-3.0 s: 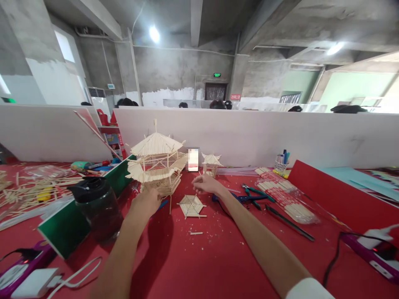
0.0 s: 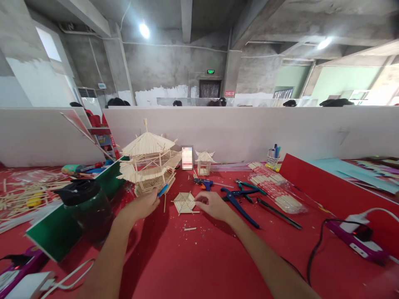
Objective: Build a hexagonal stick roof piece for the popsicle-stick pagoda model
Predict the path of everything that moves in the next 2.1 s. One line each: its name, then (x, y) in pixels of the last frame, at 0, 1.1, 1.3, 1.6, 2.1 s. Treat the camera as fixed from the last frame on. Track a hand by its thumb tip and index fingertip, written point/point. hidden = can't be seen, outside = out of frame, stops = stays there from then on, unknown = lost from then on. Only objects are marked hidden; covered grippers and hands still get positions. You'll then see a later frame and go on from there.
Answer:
blue pen-shaped craft tool: (163, 191) (206, 189) (205, 196) stops
left hand: (159, 200)/(162, 196) (155, 205)/(155, 205) (149, 216)/(151, 213) (164, 204)/(163, 205) (191, 210)/(188, 208)
right hand: (196, 203)/(194, 203) (203, 184)/(206, 188) (197, 192)/(201, 196) (193, 200)/(193, 200) (195, 203)/(199, 206)

